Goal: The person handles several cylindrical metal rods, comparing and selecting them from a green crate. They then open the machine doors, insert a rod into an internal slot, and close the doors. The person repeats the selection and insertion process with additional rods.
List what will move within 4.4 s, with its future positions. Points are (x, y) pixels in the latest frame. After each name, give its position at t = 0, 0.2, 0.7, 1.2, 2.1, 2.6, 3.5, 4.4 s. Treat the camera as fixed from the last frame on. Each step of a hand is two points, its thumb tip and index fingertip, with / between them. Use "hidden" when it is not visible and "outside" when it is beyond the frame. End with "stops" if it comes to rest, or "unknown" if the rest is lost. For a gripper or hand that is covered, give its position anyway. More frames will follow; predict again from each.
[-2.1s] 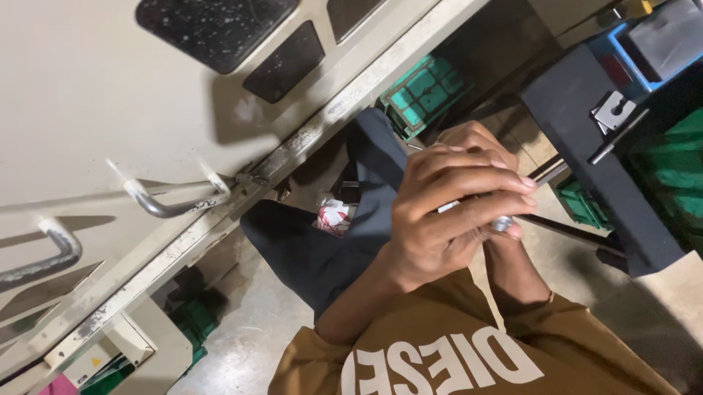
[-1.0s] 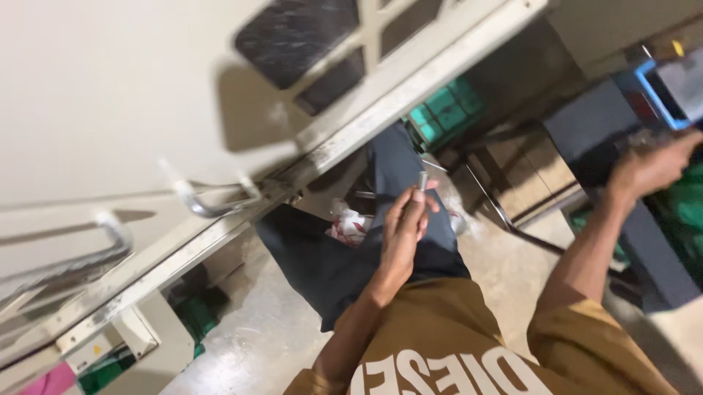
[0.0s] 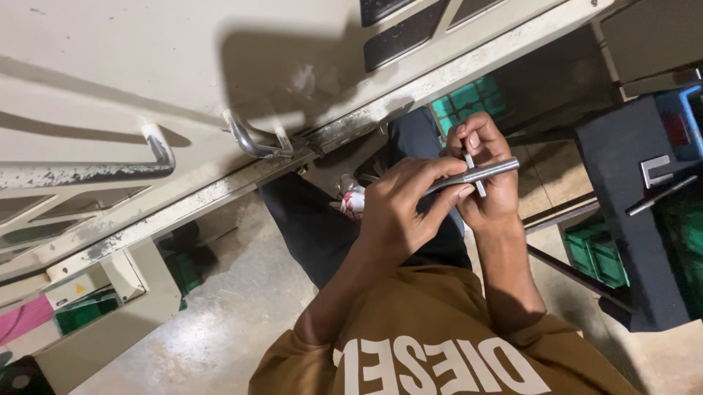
cylindrical steel rod: (472, 176) (474, 175) (476, 178) (468, 192) (431, 212) (448, 185) (453, 198) (468, 226)
cylindrical steel rod: (662, 194) (662, 194) (662, 194) (662, 194) (641, 199) (533, 175) (501, 202) (526, 230)
flat gauge plate with keyhole slot: (475, 174) (475, 175) (477, 177) (465, 180) (496, 214) (509, 228) (483, 269) (545, 254)
left hand: (466, 190)/(459, 167) (464, 187)/(458, 164) (462, 188)/(461, 172) (487, 206)/(456, 181) (455, 220)/(432, 224) (475, 181)/(482, 174) (498, 204)/(521, 202) (522, 245)/(528, 223)
right hand: (472, 135)/(465, 138) (496, 144)/(469, 141) (474, 137)/(469, 140) (466, 148)/(459, 153) (626, 207)/(629, 220) (517, 196)/(509, 191) (478, 254)/(500, 244) (555, 207)/(546, 210)

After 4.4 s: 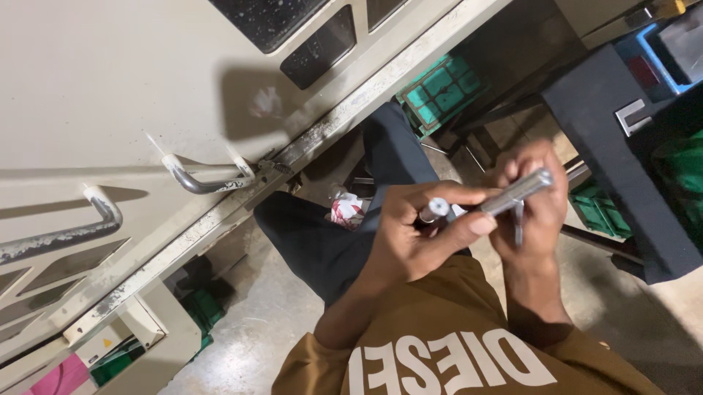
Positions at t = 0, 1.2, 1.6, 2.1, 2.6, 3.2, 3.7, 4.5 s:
cylindrical steel rod: (433, 212) (449, 190) (449, 183) (457, 174) (455, 169) (482, 185) (472, 188) (478, 181)
cylindrical steel rod: (500, 202) (486, 188) (476, 175) (478, 173) (447, 136) (469, 155) (461, 168) (457, 163)
flat gauge plate with keyhole slot: (518, 223) (486, 192) (507, 167) (501, 176) (489, 177) (477, 196) (477, 188) (482, 180)
left hand: (487, 220)/(490, 197) (471, 199)/(453, 200) (469, 186)/(451, 178) (472, 195)/(473, 186) (460, 183)/(464, 180) (469, 202)/(492, 168) (480, 202)/(448, 151) (466, 189)/(458, 171)
right hand: (523, 174)/(518, 178) (475, 139)/(472, 139) (508, 130)/(503, 134) (497, 142)/(493, 142) (490, 144)/(482, 150) (469, 155)/(464, 152) (473, 149)/(466, 149) (474, 145)/(473, 133)

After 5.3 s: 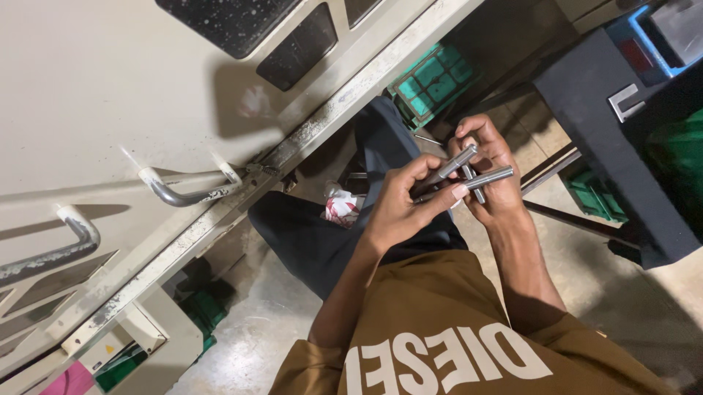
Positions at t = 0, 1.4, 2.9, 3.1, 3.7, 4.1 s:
cylindrical steel rod: (472, 183) (461, 187) (426, 162) (418, 158) (347, 175) (314, 179)
cylindrical steel rod: (446, 169) (435, 175) (397, 170) (391, 166) (322, 202) (300, 207)
flat gauge plate with keyhole slot: (473, 184) (462, 192) (601, 66) stops
U-shaped metal snap gauge: (626, 103) (626, 103) (626, 103) (589, 113) (210, 279) outside
left hand: (461, 190)/(452, 180) (451, 198)/(438, 188) (418, 180)/(411, 182) (415, 178)/(409, 173) (345, 202)/(345, 193) (311, 210)/(310, 208)
right hand: (463, 143)/(461, 134) (457, 141)/(451, 140) (561, 122)/(625, 110) (565, 135)/(594, 129) (413, 162)/(388, 168) (345, 199)/(350, 177)

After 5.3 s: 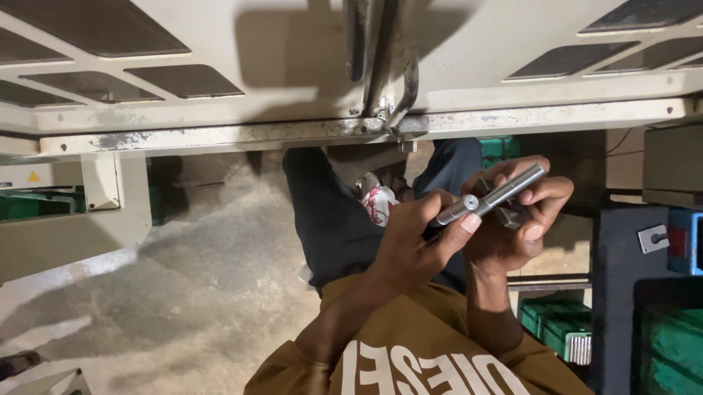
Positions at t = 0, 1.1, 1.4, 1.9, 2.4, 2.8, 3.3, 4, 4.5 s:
cylindrical steel rod: (502, 193) (531, 217) (504, 195) (499, 197) (491, 179) (506, 192) (516, 200) (523, 198) (494, 184)
cylindrical steel rod: (454, 212) (481, 246) (462, 209) (432, 191) (432, 193) (449, 201) (456, 205) (464, 209) (443, 191)
U-shaped metal snap gauge: (500, 206) (544, 223) (525, 210) (517, 211) (538, 203) (527, 204) (543, 208) (539, 213) (527, 208)
left hand: (472, 222)/(459, 220) (498, 254)/(491, 230) (482, 218)/(466, 218) (459, 197)/(455, 194) (464, 202)/(464, 193) (480, 213)/(480, 200) (484, 217)/(485, 208) (488, 219)/(479, 225) (463, 203)/(463, 192)
right hand: (532, 226)/(524, 200) (554, 248)/(549, 208) (509, 237)/(512, 201) (470, 203)/(484, 209) (552, 229)/(507, 220) (539, 230)/(517, 211) (549, 233)/(532, 208) (538, 232)/(536, 208) (459, 231)/(489, 209)

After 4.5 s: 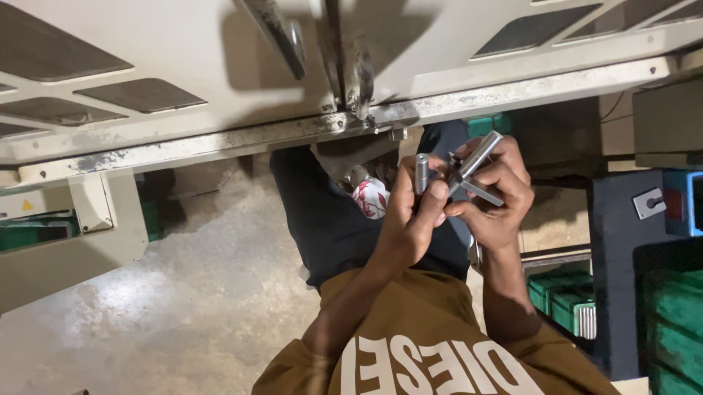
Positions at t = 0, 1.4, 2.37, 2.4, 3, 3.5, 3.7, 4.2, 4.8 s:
cylindrical steel rod: (471, 163) (494, 173) (470, 156) (476, 159) (500, 184) (506, 178) (519, 179) (534, 178) (550, 190)
cylindrical steel rod: (421, 176) (447, 209) (422, 175) (433, 176) (488, 171) (476, 163) (468, 171) (476, 171) (495, 182)
U-shaped metal snap gauge: (472, 184) (495, 193) (552, 167) (558, 165) (581, 205) (583, 176) (583, 179) (526, 195) (527, 203)
left hand: (442, 185)/(442, 175) (476, 207)/(460, 200) (446, 181)/(437, 168) (451, 181)/(439, 165) (457, 194)/(455, 164) (487, 200)/(482, 182) (493, 193)/(488, 184) (499, 194)/(498, 186) (511, 209)/(508, 201)
right hand: (439, 215)/(470, 189) (514, 209)/(522, 180) (513, 168)/(534, 162) (515, 171)/(539, 153) (541, 172)/(573, 168) (558, 166)/(572, 186) (603, 192)/(580, 168) (575, 209)/(547, 199) (573, 222)/(559, 199)

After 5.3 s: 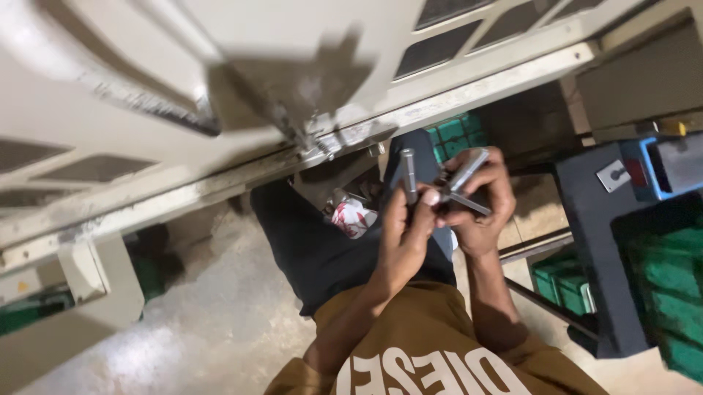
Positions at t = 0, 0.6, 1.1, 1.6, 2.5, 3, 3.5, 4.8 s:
cylindrical steel rod: (462, 176) (488, 188) (469, 181) (548, 212) hidden hidden hidden hidden
cylindrical steel rod: (410, 178) (440, 191) (440, 176) (538, 205) (462, 217) (505, 218) (522, 213) (507, 210)
U-shaped metal snap gauge: (461, 197) (465, 209) (489, 216) (618, 222) stops
left hand: (433, 196)/(435, 195) (467, 205)/(460, 215) (462, 188)/(463, 187) (534, 225)/(522, 194) (473, 222)/(472, 206) (515, 222)/(512, 208) (532, 217)/(529, 206) (514, 216)/(511, 203)
right hand: (456, 224)/(470, 184) (519, 207)/(503, 198) (507, 199)/(528, 208) (595, 229)/(572, 211) unknown

